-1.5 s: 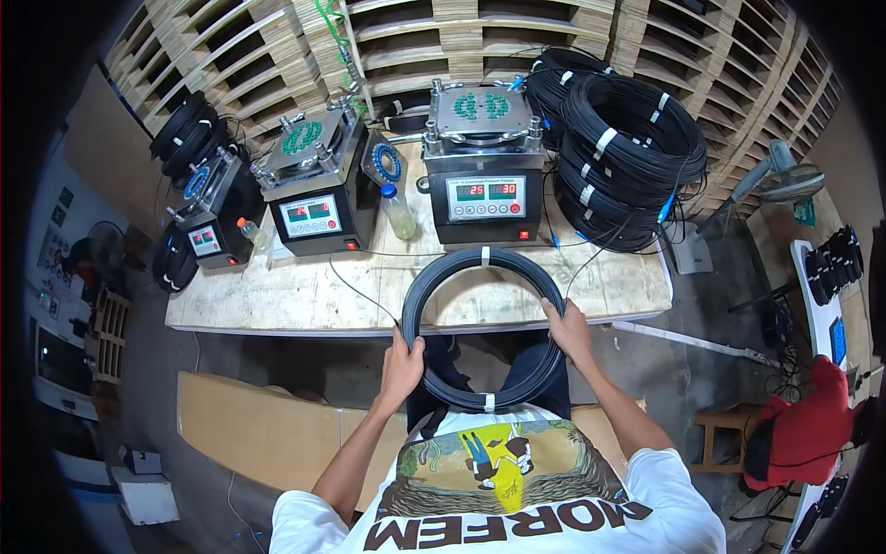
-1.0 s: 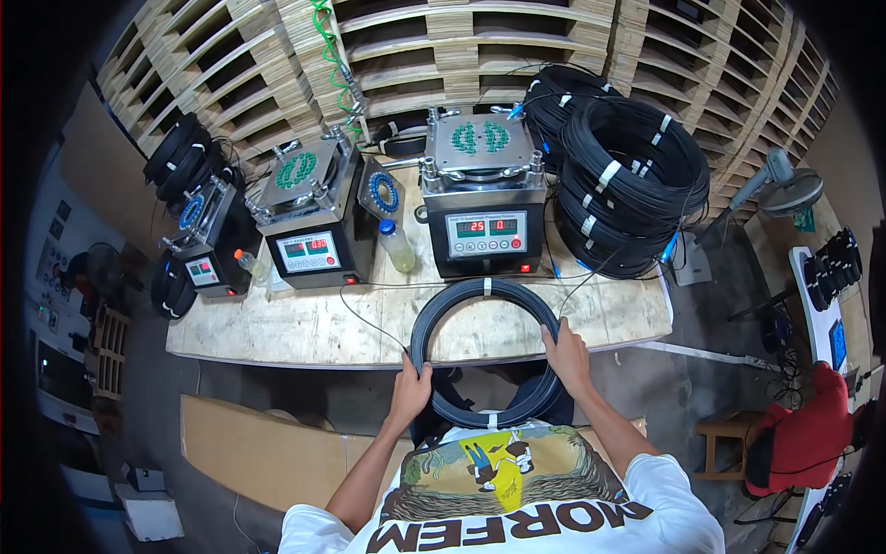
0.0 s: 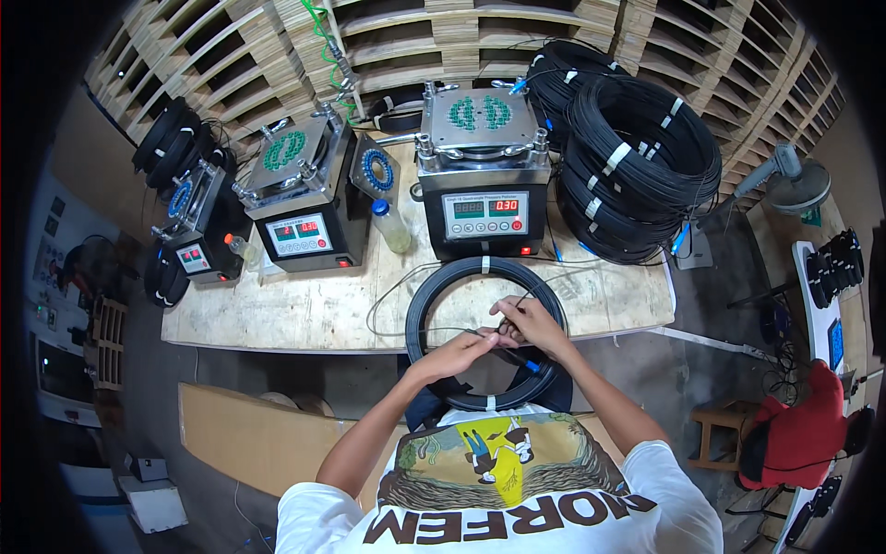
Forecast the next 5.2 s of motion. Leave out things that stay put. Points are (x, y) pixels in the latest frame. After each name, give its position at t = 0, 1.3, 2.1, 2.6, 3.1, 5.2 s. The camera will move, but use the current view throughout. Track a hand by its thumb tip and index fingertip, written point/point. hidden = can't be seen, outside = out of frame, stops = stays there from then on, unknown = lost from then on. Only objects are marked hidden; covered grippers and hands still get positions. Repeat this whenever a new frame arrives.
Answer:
square metal fixture plate with green connectors: (480, 118) (480, 118) (480, 118) (480, 118) (480, 119) (418, 73)
left hand: (496, 338)/(511, 348) (381, 332)/(385, 327) (418, 300)/(400, 319) (402, 182)/(402, 188) (437, 131)/(437, 121) (332, 70)/(342, 54)
right hand: (503, 303)/(496, 317) (586, 306)/(583, 303) (567, 282)/(567, 296) (562, 189)/(562, 196) (513, 107)/(518, 118) (478, 29)/(461, 34)

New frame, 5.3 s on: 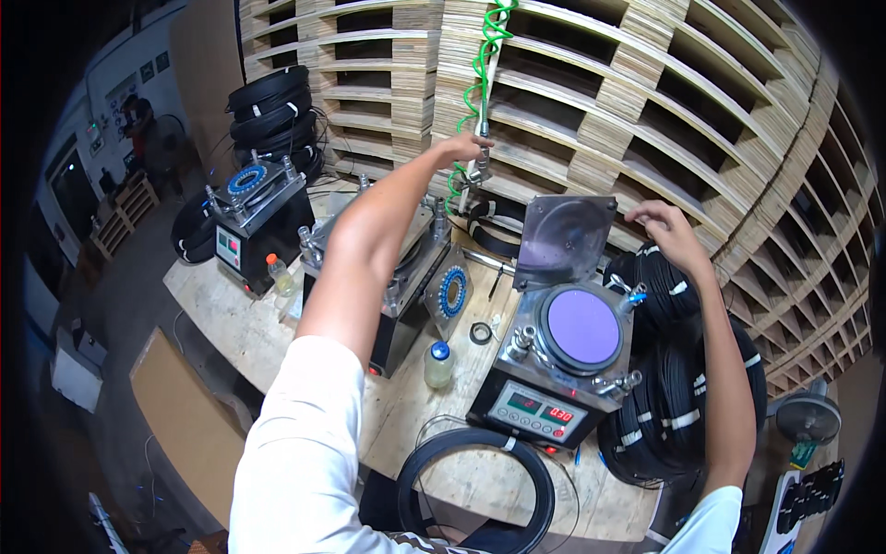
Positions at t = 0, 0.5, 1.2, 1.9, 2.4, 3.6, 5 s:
metal air gun on green hose: (480, 157) (496, 124) (716, 303) (679, 408) (688, 393) (694, 375) (670, 389)
purple polishing disc: (583, 325) (583, 325) (583, 325) (583, 325) (583, 325) (583, 325) (582, 274)
left hand: (483, 160)/(496, 148) (493, 93)/(512, 92) (538, 125)/(549, 111) (524, 271)/(522, 264) (524, 272)/(528, 261) (522, 273)/(523, 266) (561, 291)/(580, 258)
right hand: (648, 226)/(632, 220) (627, 172)/(620, 154) (658, 278)/(641, 241) (638, 363)/(637, 350) (650, 355)/(647, 347) (648, 346)/(648, 338) (620, 354)/(625, 341)

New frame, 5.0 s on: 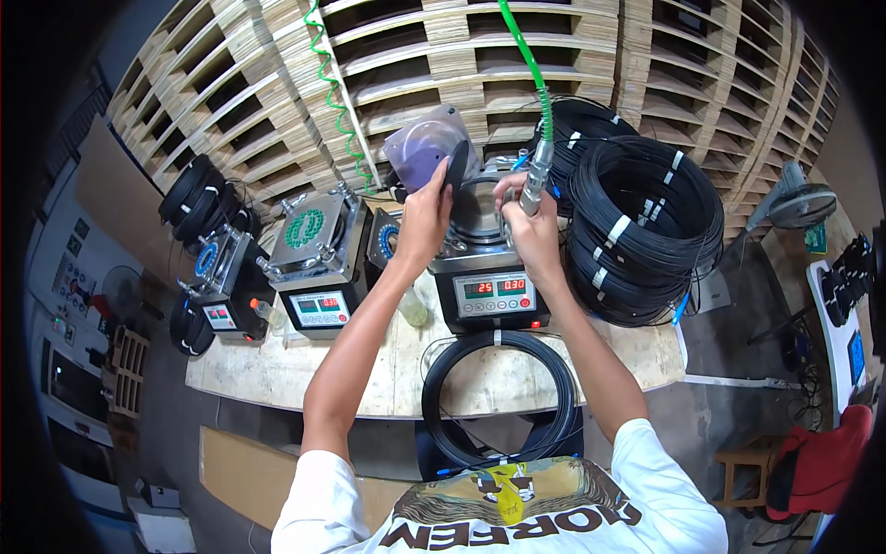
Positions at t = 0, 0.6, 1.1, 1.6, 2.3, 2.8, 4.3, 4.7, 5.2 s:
metal air gun on green hose: (530, 195) (576, 154) (548, 155) (387, 162) (336, 139) (341, 172) (311, 179) stops
purple polishing disc: (455, 169) (484, 203) (489, 204) (482, 206) stops
clear plastic bottle with blue cap: (414, 307) (414, 307) (414, 307) (414, 307) (414, 307) (414, 307) (523, 188) (496, 185) (525, 177)
left hand: (446, 190)/(444, 159) (473, 223)/(489, 210) (480, 220)/(488, 208) (376, 97)/(384, 85) (328, 106)/(319, 104) (339, 143)/(337, 137) (411, 173)/(391, 162) (428, 185)/(425, 180) (428, 184)/(426, 177)
right hand: (508, 204)/(501, 192) (560, 156)/(551, 141) (531, 151)/(524, 137) (434, 188)/(432, 187) (525, 201)/(516, 204) (529, 199)/(521, 202) (534, 206)/(521, 169) (513, 189)/(487, 175) (543, 179)/(521, 162)

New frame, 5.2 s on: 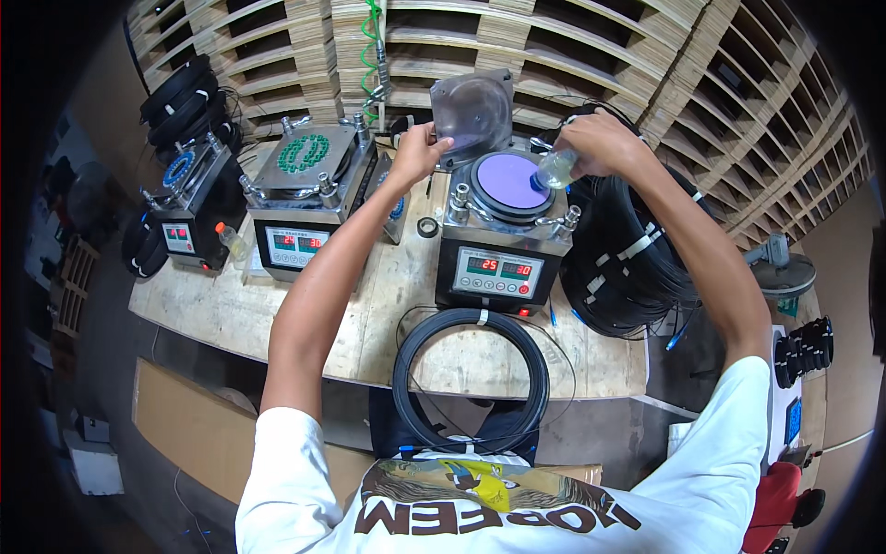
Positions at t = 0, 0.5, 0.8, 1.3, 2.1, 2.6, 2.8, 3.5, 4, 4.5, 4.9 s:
square metal fixture plate with green connectors: (472, 114) (474, 115) (470, 115) (474, 114) (478, 121) (478, 121) (478, 121) (475, 113) (532, 95) (527, 173) (520, 166)
clear plastic bottle with blue cap: (556, 168) (528, 149) (543, 177) (553, 169) (449, 136) (383, 256) (385, 259) (386, 269) stops
left hand: (453, 142)/(450, 134) (454, 144)/(452, 136) (452, 141)/(449, 134) (454, 143)/(450, 133) (468, 148)/(434, 96) (396, 255)/(368, 232) (398, 258)/(372, 233) (454, 141)/(452, 136) (490, 124)/(491, 79) (475, 162)/(474, 169) (471, 156)/(471, 162)
right hand: (579, 176)/(562, 152) (550, 157)/(531, 135) (568, 186)/(547, 161) (569, 188)/(558, 156) (556, 172)/(553, 151) (563, 187)/(555, 176) (561, 187)/(553, 178) (507, 76)/(498, 67) (569, 86)/(568, 81) (564, 170)/(561, 165) (553, 165)/(550, 164)

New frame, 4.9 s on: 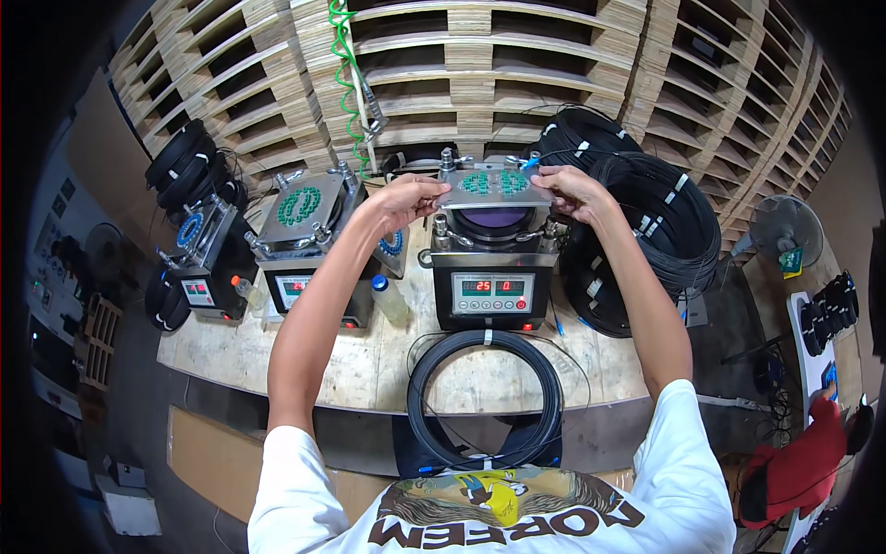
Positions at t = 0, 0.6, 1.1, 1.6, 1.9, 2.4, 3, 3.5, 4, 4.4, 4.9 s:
coil of black cable with white tape: (485, 402) (485, 402) (485, 402) (485, 402) (485, 402) (485, 400) (448, 389) (265, 310) (176, 152) (234, 224) (254, 256)
left hand: (449, 186)/(451, 191) (455, 193)/(446, 177) (454, 198)/(447, 189) (448, 199)/(443, 186) (402, 286)/(400, 272) (430, 402)/(402, 376) (373, 387)/(351, 358) (215, 316)/(211, 299) (186, 185)/(178, 166) (232, 214)/(222, 196) (243, 241)/(242, 209)
right hand: (530, 179)/(529, 178) (530, 182)/(530, 171) (526, 192)/(535, 183) (527, 190)/(532, 182) (566, 246)/(561, 234) (535, 379)/(556, 354) (517, 330)/(532, 304) (369, 242)/(378, 211) (272, 144)/(257, 88) (334, 232)/(303, 213) (328, 266)/(321, 259)

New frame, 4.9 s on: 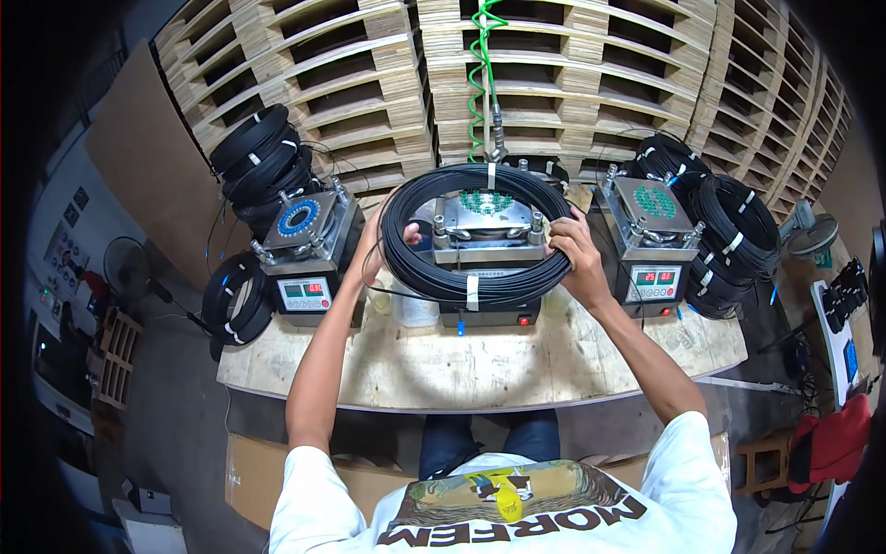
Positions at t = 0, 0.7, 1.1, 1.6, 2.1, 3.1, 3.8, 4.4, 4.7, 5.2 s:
coil of black cable with white tape: (478, 235) (487, 237) (496, 227) (494, 228) (489, 229) (484, 255) (491, 248) (494, 256) stops
left hand: (416, 225)/(406, 190) (384, 214)/(393, 196) (408, 209)/(423, 212) (419, 209)/(437, 207) (402, 234)/(419, 225) (414, 244)/(408, 212) (425, 251)/(412, 212) (425, 268)/(409, 226) (421, 270)/(408, 231) (390, 213)/(394, 200)
right hand: (548, 253)/(552, 244) (561, 245)/(570, 241) (570, 232)/(580, 230) (571, 235)/(581, 232) (571, 234)/(580, 231) (548, 277)/(554, 273) (562, 276)/(559, 272) (561, 289)/(552, 280) (563, 284)/(553, 277) (568, 288)/(552, 282)

